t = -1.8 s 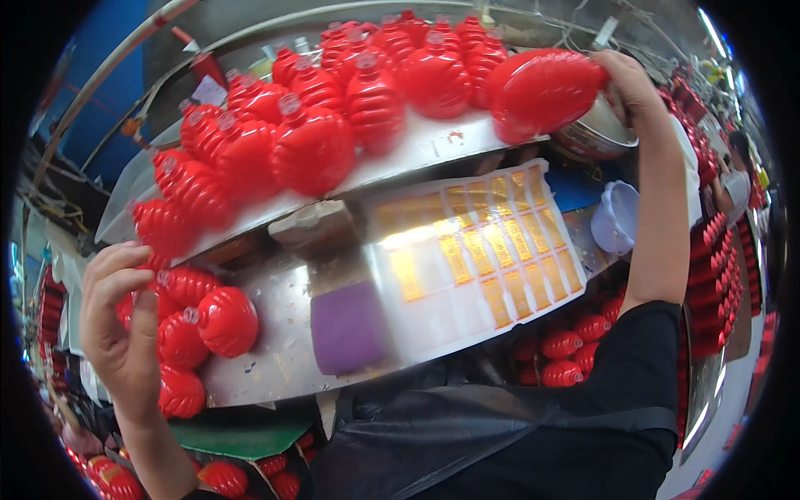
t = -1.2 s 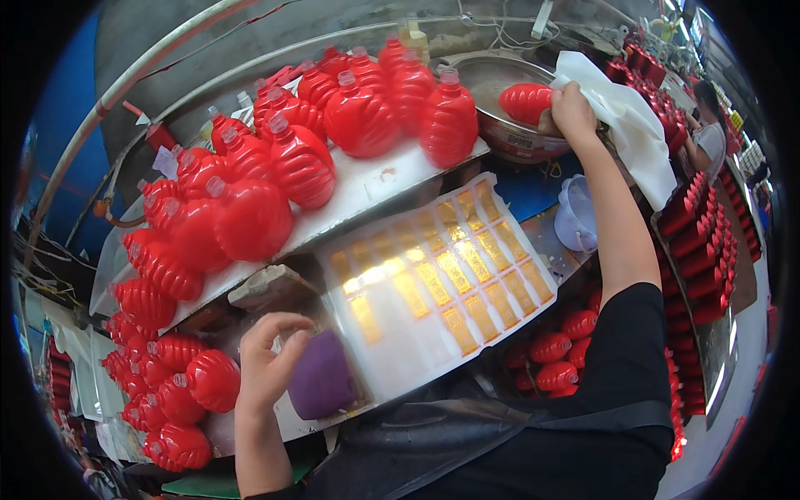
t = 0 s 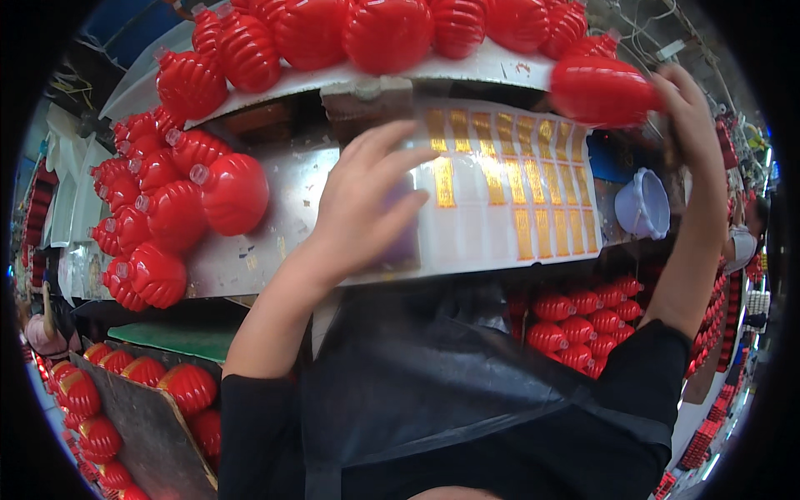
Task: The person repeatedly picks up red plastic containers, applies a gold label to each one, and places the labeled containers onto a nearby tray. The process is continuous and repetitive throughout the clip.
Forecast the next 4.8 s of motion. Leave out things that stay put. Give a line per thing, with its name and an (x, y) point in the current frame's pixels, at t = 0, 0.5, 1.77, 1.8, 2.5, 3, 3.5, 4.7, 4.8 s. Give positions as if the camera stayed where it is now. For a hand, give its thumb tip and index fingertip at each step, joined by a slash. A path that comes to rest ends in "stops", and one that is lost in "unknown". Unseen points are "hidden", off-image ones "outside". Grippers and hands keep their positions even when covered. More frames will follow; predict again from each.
red ribbed plastic bottle: (602, 92) (370, 161) (380, 153) stops
gold label with Chinese characters: (444, 182) (444, 188) (376, 136) (376, 137) (383, 148) (380, 150) stops
flat brown scraper: (669, 140) (474, 224) hidden hidden (421, 188) (448, 217) (439, 220) (450, 182) (438, 191)
left hand: (416, 200)/(425, 156) (364, 150)/(341, 114) (365, 134)/(341, 115) (370, 134)/(344, 115) (394, 180)/(338, 122) (352, 156)/(339, 125) (374, 167)/(341, 123) (378, 173)/(366, 112) (380, 174)/(364, 110)
right hand: (655, 77)/(654, 87) (440, 181)/(438, 164) (396, 179)/(382, 160) (394, 183)/(382, 163) (382, 144)/(375, 114) (397, 162)/(403, 104) (390, 172)/(406, 107) (409, 127)/(400, 97) (401, 138)/(387, 110)

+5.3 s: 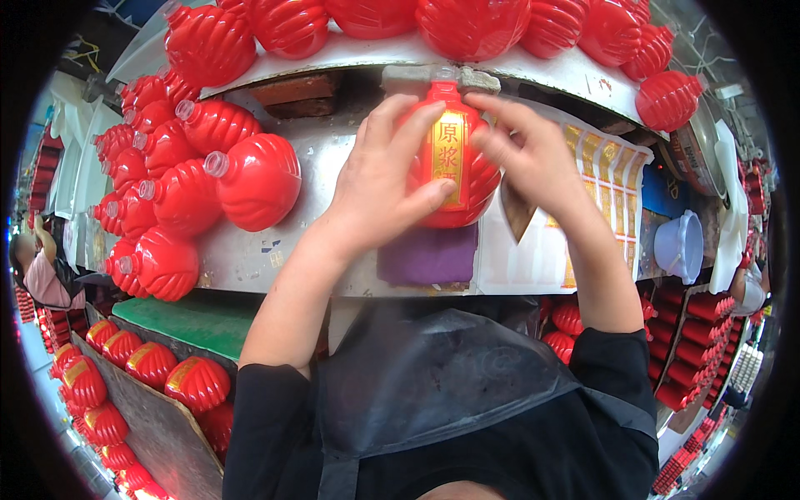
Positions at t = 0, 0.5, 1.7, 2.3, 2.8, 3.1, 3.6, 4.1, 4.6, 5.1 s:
red ribbed plastic bottle: (446, 160) (446, 159) (444, 162) (443, 159) (445, 179) (439, 177) (430, 161) (425, 169) (396, 231) (151, 482)
gold label with Chinese characters: (448, 156) (446, 149) (452, 160) (443, 161) (447, 192) (443, 187) (435, 166) (430, 146) (421, 219) (138, 472)
flat brown scraper: (518, 209) (432, 183) (445, 81) (477, 95) (450, 111) (485, 105) (414, 240) (432, 174) (464, 144) (367, 140)
left hand: (443, 186)/(434, 104) (418, 164)/(408, 102) (429, 166)/(391, 96) (440, 135)/(407, 104) (457, 160)/(426, 81) (450, 120)/(442, 93) (410, 88)/(408, 86) (405, 99)/(395, 92) (385, 181)/(362, 168) (117, 498)/(114, 494)
right hand: (480, 120)/(469, 95) (466, 198)/(450, 190) (448, 77)/(441, 53) (480, 90)/(478, 63) (457, 115)/(445, 81) (491, 121)/(489, 95) (441, 263)/(433, 259) (449, 186)/(438, 158) (463, 133)/(456, 97) (366, 120)/(338, 110)

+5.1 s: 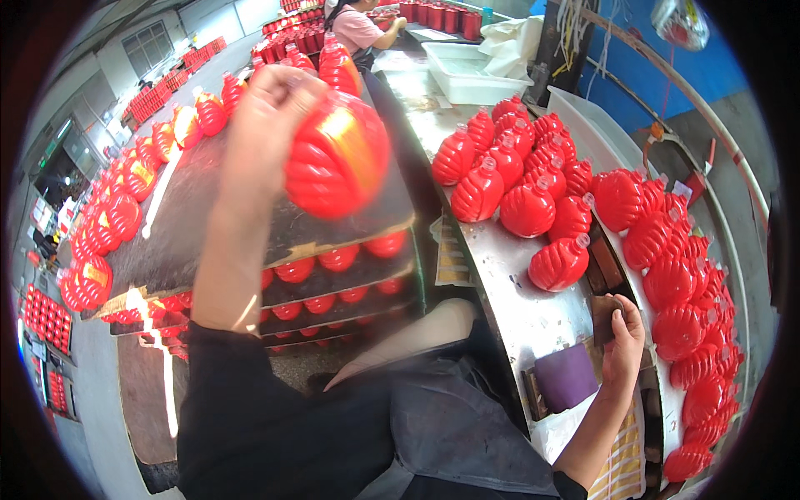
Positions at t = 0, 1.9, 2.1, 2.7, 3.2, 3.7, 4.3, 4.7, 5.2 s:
red ribbed plastic bottle: (559, 264) hidden hidden hidden hidden (619, 405) (604, 359) stops
gold label with Chinese characters: (594, 448) (594, 448) (594, 448) (594, 448) (594, 448) (594, 448) (594, 448) (565, 445) (586, 436)
flat brown scraper: (605, 319) hidden hidden hidden hidden (618, 462) (595, 472) (581, 477) (564, 482)
left hand: (313, 85)/(308, 83) (499, 24)/(509, 18) (584, 92)/(597, 92) (600, 335)/(603, 338) (594, 372)/(602, 372) (589, 417)/(637, 391) (622, 329)/(623, 331) (617, 346)/(620, 321) (607, 364)/(618, 325)

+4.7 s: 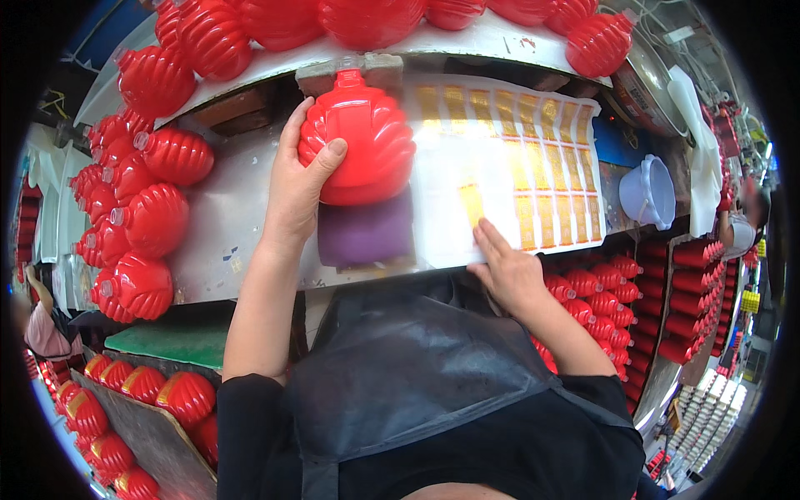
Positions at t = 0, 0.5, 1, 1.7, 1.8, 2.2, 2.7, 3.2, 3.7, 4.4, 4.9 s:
gold label with Chinese characters: (472, 207) (469, 202) (358, 125) (362, 136) stops
flat brown scraper: (530, 233) (525, 244) (489, 222) (419, 183) (421, 182) (450, 179) (435, 220) (434, 221) (443, 215) (440, 214) (431, 217)
left hand: (340, 131)/(314, 101) (363, 155)/(319, 105) (349, 124)/(324, 102) (379, 173)/(320, 112) (379, 174)/(322, 111) (330, 145)/(319, 109) (364, 160)/(320, 104) (357, 158)/(322, 105) (333, 151)/(320, 104) (334, 162)/(319, 106) (353, 169)/(315, 105)
right hand: (479, 258)/(481, 230) (488, 184)/(485, 195) (386, 176)/(364, 151) (376, 132)/(366, 97) (375, 135)/(366, 98) (396, 111)/(390, 74) (379, 167)/(398, 85) (383, 166)/(396, 90) (391, 154)/(396, 92) (390, 153)/(396, 91) (380, 156)/(392, 86)

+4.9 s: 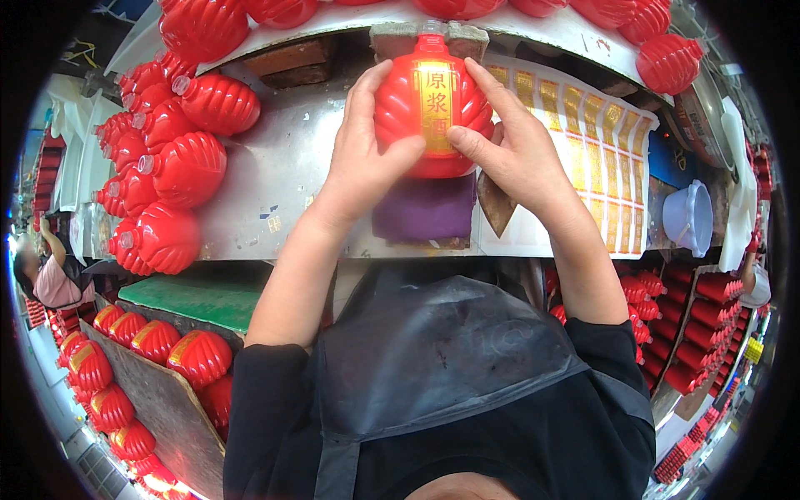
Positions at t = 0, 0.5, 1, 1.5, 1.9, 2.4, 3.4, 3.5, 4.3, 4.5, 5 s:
flat brown scraper: (495, 201) (494, 202) (507, 197) (495, 148) (495, 151) (503, 155) (469, 73) (463, 76) (464, 173) (461, 182) (475, 204)
left hand: (421, 138)/(384, 65) (429, 143)/(384, 66) (429, 138)/(382, 64) (438, 129)/(390, 70) (440, 133)/(393, 72) (440, 134)/(418, 56) (439, 136)/(427, 61) (439, 135)/(426, 59) (410, 113)/(382, 63) (419, 131)/(382, 72) (431, 143)/(382, 76)
right hand: (451, 130)/(470, 60) (449, 135)/(472, 64) (461, 124)/(472, 74) (433, 75)/(471, 65) (431, 75)/(472, 67) (469, 76)/(453, 54) (478, 57)/(463, 36) (475, 63)/(460, 39) (476, 202)/(467, 190) (474, 212)/(467, 204) (454, 146)/(486, 93)

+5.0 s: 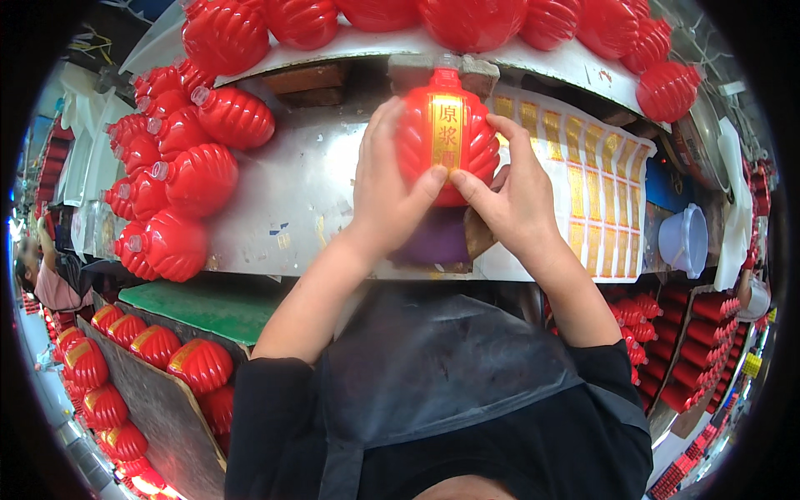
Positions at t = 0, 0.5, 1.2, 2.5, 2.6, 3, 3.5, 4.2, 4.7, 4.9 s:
red ribbed plastic bottle: (446, 142) (443, 144) (445, 145) (444, 163) (443, 162) (445, 161) (444, 155) (442, 146) stops
gold label with Chinese characters: (446, 135) (446, 139) (448, 143) (451, 172) (449, 174) (448, 171) (447, 165) (447, 146) (442, 143) (441, 142)
flat brown scraper: (479, 230) (484, 211) (516, 172) (504, 207) (507, 202) (511, 192) (471, 87) (421, 238) (469, 193) (466, 185)
left hand: (440, 171)/(397, 104) (443, 131)/(443, 86) (440, 119)/(423, 74) (444, 129)/(431, 82) (441, 122)/(431, 81) (434, 109)/(433, 80) (410, 92)/(424, 73) (403, 85)/(416, 83) stops
right hand: (462, 175)/(493, 124) (458, 145)/(462, 99) (473, 98)/(466, 107) (465, 125)/(460, 112) (466, 117)/(457, 110) (471, 106)/(462, 112) (477, 99)/(471, 70) (446, 233)/(437, 227) (491, 204)/(491, 199) (486, 204)/(480, 201)

